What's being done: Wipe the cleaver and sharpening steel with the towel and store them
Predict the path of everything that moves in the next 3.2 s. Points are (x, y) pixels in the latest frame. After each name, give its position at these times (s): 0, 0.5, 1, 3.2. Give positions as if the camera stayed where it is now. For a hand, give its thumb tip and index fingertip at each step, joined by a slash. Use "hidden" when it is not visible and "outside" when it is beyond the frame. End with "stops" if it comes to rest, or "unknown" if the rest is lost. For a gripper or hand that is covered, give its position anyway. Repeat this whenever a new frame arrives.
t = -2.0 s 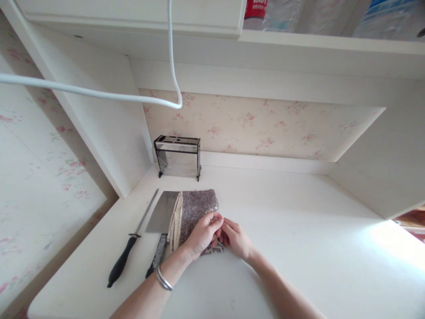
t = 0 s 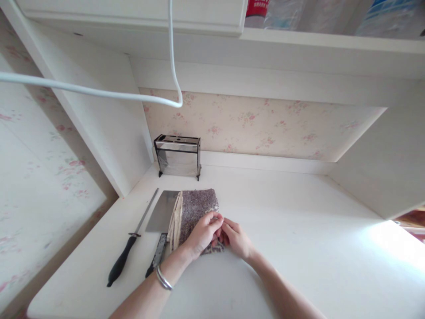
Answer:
right hand: (221, 220)/(220, 233) (221, 220)/(220, 234) (221, 220)/(220, 234) (198, 168)/(202, 158)

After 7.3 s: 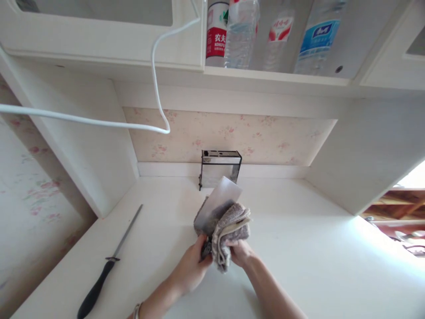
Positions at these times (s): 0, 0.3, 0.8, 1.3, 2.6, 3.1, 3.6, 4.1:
brown patterned towel: (228, 230) (217, 227) (252, 212) (241, 210) (242, 214) (256, 211) (271, 210) (264, 210)
steel cleaver: (215, 209) (219, 205) (224, 228) (209, 207) (224, 235) (227, 240) (216, 215) (220, 222)
left hand: (216, 254)/(218, 242) (210, 258)/(215, 248) (207, 260)/(210, 254) (196, 240)/(204, 234) (209, 248)/(216, 255) (206, 254)/(211, 262) (207, 242)/(208, 242) (217, 248)/(214, 243)
right hand: (221, 240)/(218, 228) (212, 230)/(216, 218) (251, 207)/(249, 205) (251, 207)/(243, 201) (239, 211)/(237, 208) (259, 205)/(255, 202) (277, 206)/(270, 199) (275, 207)/(266, 196)

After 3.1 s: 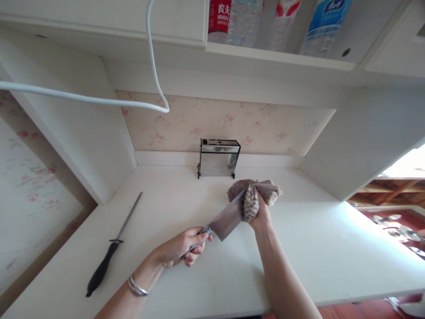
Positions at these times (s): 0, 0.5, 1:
brown patterned towel: (253, 196) (266, 196) (260, 195)
steel cleaver: (225, 222) (215, 199) (219, 206)
left hand: (206, 233)/(211, 241) (207, 224)/(207, 224) (216, 229)/(212, 225)
right hand: (256, 190)/(252, 188) (272, 191)/(266, 185) (272, 191)/(263, 182)

